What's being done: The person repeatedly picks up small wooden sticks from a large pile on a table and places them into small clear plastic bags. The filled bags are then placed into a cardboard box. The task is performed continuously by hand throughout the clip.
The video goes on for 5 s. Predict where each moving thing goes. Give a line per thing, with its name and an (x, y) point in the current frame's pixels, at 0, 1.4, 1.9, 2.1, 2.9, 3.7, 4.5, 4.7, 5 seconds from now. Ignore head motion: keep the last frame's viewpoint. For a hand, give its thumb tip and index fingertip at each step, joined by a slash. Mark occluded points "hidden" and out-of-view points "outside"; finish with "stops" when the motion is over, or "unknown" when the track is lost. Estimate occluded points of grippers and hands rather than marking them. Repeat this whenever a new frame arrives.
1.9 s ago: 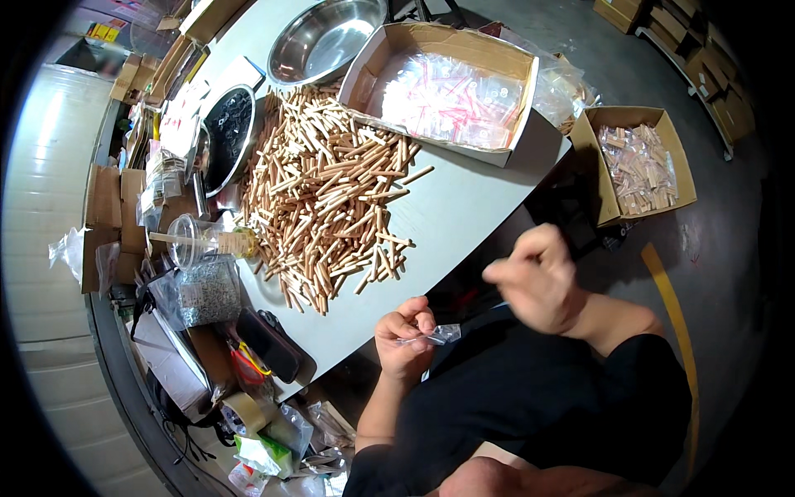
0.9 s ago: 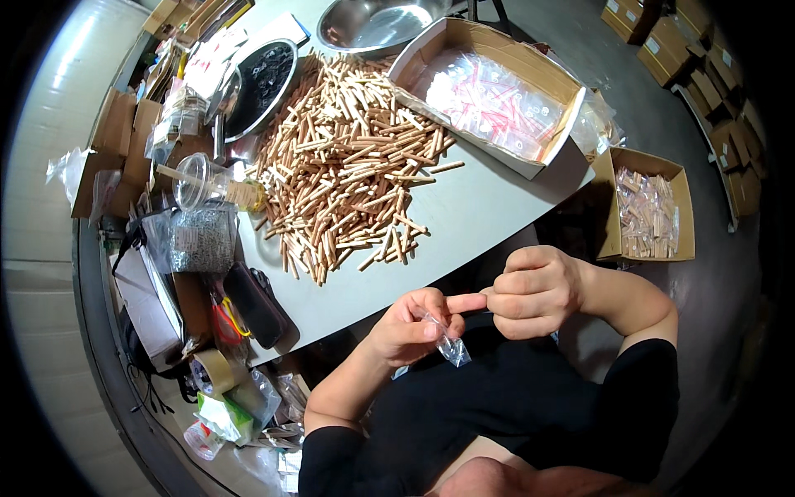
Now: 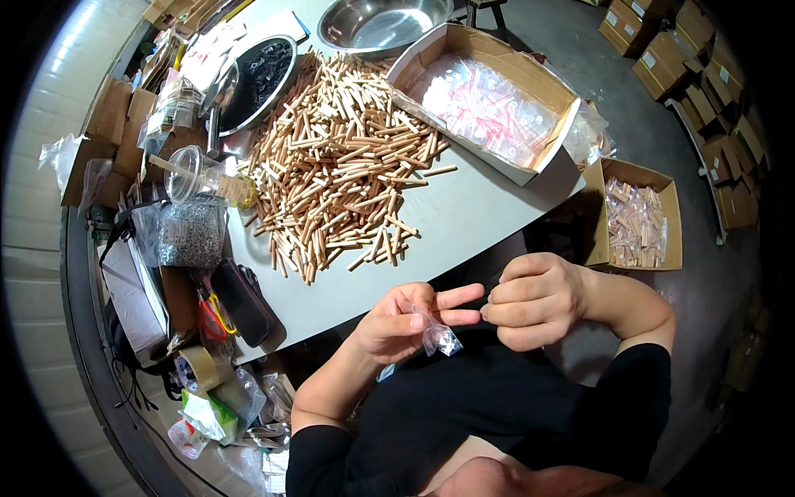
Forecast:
small clear plastic bag: (437, 335) (419, 319) (510, 320) (511, 319) (515, 329) (458, 312) (429, 323) (426, 324) (431, 319)
left hand: (421, 319)/(419, 319) (415, 310)/(411, 300) (508, 324)/(500, 323) (508, 322)/(503, 324) (511, 326)/(508, 323) (461, 314)/(464, 311) (437, 333)/(437, 320) (443, 334)/(440, 325) (453, 327)/(449, 318)
right hand: (501, 322)/(517, 321) (562, 247)/(571, 236) (545, 288)/(562, 284) (541, 292)/(557, 291) (554, 301)/(566, 297) (565, 246)/(557, 245) (428, 244)/(416, 232) (430, 243)/(418, 227) (421, 254)/(401, 241)

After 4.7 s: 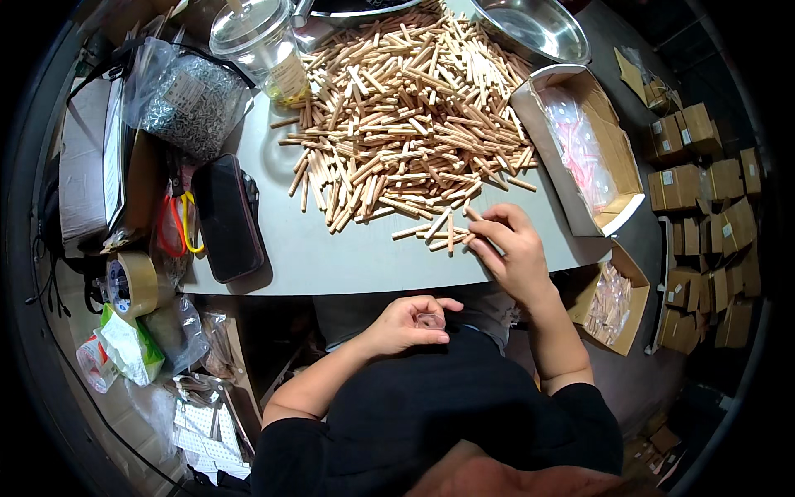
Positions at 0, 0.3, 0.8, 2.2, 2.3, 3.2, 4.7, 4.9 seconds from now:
small clear plastic bag: (430, 321) (436, 317) (437, 313) (445, 303) (444, 301) (474, 301) (483, 260) (481, 242)
bunch of small wooden sticks: hidden hidden (460, 235) (442, 250) (444, 257) (478, 302) hidden hidden
left hand: (445, 337)/(443, 327) (458, 334)/(453, 323) (458, 332)/(448, 326) (462, 321)/(458, 311) (460, 317)/(458, 308) (489, 315)/(492, 285) (439, 243)/(447, 241) (435, 242)/(442, 239)
right hand: (476, 244)/(476, 225) (465, 252)/(459, 231) (648, 228)/(657, 220) (459, 254)/(452, 240) (463, 256)/(456, 244) (491, 318)/(499, 310) (497, 255)/(497, 250) (493, 241)/(501, 234)

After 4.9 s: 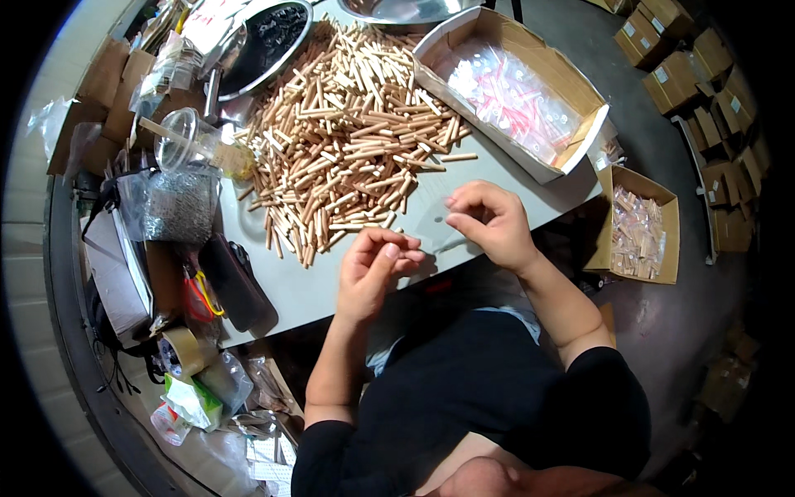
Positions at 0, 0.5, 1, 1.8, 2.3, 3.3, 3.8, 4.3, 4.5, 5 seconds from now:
small clear plastic bag: (437, 230) (426, 263) (418, 258) (397, 244) (401, 247) (416, 258) (424, 260) stops
left hand: (390, 246)/(400, 240) (408, 263)/(417, 249) (393, 254)/(398, 257) (384, 248)/(395, 254) (388, 250)/(394, 265) (402, 249)/(412, 261) (418, 253)/(420, 260) (415, 247)/(420, 263) stops
right hand: (449, 224)/(454, 214) (442, 262)/(439, 265) (451, 264)/(445, 259) (421, 260)/(419, 252) (419, 262)/(415, 250) (428, 260)/(433, 253) (434, 261)/(437, 258) (432, 261)/(436, 254) stops

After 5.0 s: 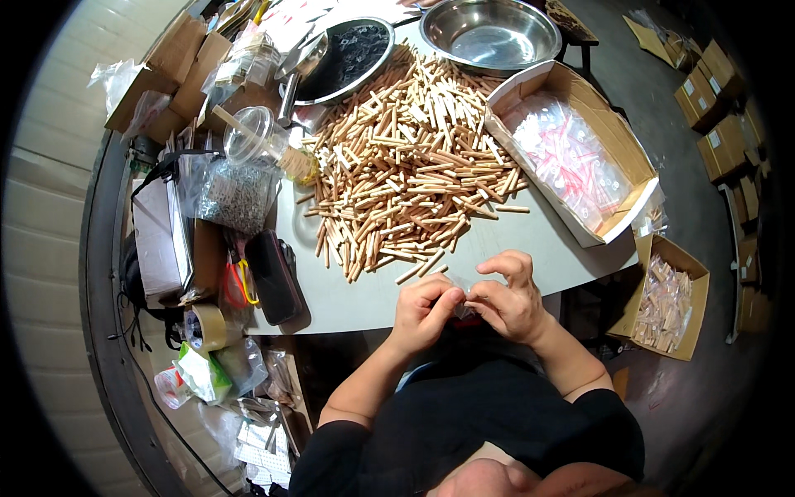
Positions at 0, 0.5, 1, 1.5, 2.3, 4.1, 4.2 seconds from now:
left hand: (457, 290)/(457, 305) (462, 292)/(461, 303) (460, 290)/(462, 304) (460, 290)/(462, 302) (454, 298)/(455, 290) (458, 56)/(436, 38) (458, 51)/(437, 32)
right hand: (474, 301)/(479, 296) (475, 299)/(480, 298) (476, 300)/(480, 302) (477, 302)/(479, 303) (466, 297)/(467, 286) (476, 274)/(481, 265) (477, 276)/(481, 266)

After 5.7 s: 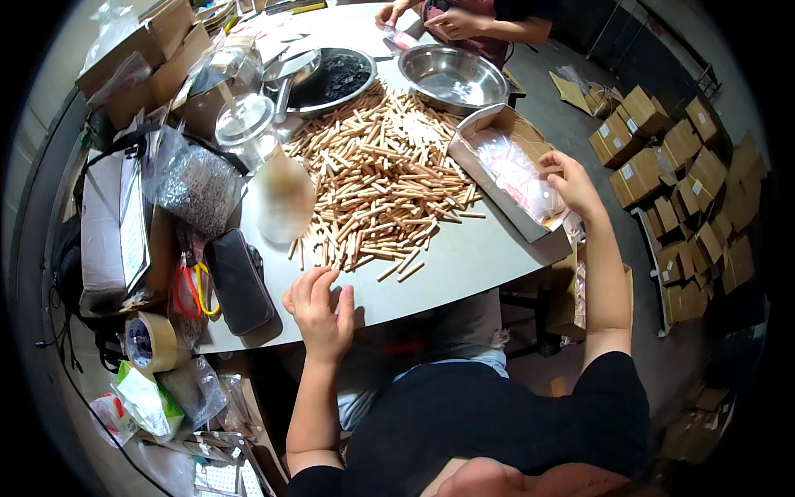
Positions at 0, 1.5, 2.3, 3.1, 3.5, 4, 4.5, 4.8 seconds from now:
small clear plastic bag: hidden (379, 331) (385, 367) (412, 359) (409, 372) (413, 376) (418, 338) (419, 300)
bunch of small wooden sticks: (409, 267) (405, 282) (360, 274) (393, 331) (397, 345) (402, 364) (401, 321) (412, 280)
left hand: (348, 290)/(334, 273) (361, 310)/(365, 302) (385, 358)/(382, 359) (422, 330)/(421, 334) (399, 320)/(418, 327) (420, 391)/(429, 317) (418, 342)/(424, 273) (430, 298)/(412, 223)
right hand: (550, 179)/(542, 166) (418, 280)/(416, 271) (382, 275)/(367, 262) (416, 324)/(397, 324) (418, 336)/(401, 322) (425, 359)/(403, 346) (431, 320)/(405, 303) (424, 287)/(408, 265)

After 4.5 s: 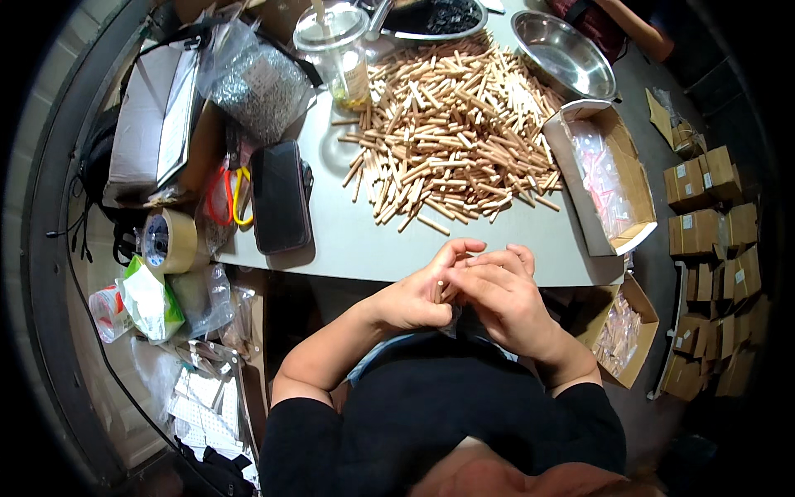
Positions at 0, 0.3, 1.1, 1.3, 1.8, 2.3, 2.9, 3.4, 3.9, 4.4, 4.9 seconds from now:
small clear plastic bag: (451, 313) (467, 274) (462, 191) (460, 170) (458, 202) (466, 160) (473, 193) (623, 329) hidden hidden hidden
bunch of small wooden sticks: (442, 291) (467, 252) (463, 220) (462, 212) (459, 192) (463, 162) (472, 198) (621, 332) hidden hidden hidden
left hand: (449, 317)/(480, 246) (478, 276)/(485, 190) (455, 198)/(459, 118) (466, 189)/(453, 111) (471, 155)/(459, 115) (473, 177)/(471, 145) (465, 170)/(462, 173) (365, 286)/(365, 273) (328, 248)/(323, 236) (333, 246)/(328, 233) (338, 248)/(332, 235)
right hand: (472, 299)/(453, 274) (477, 263)/(471, 235) (467, 188)/(460, 176) (484, 173)/(475, 145) (459, 201)/(455, 181) (486, 166)/(486, 151) (489, 189)/(486, 184) (617, 325)/(619, 329) (612, 224)/(618, 215) (599, 210)/(604, 198) (612, 202)/(616, 202)

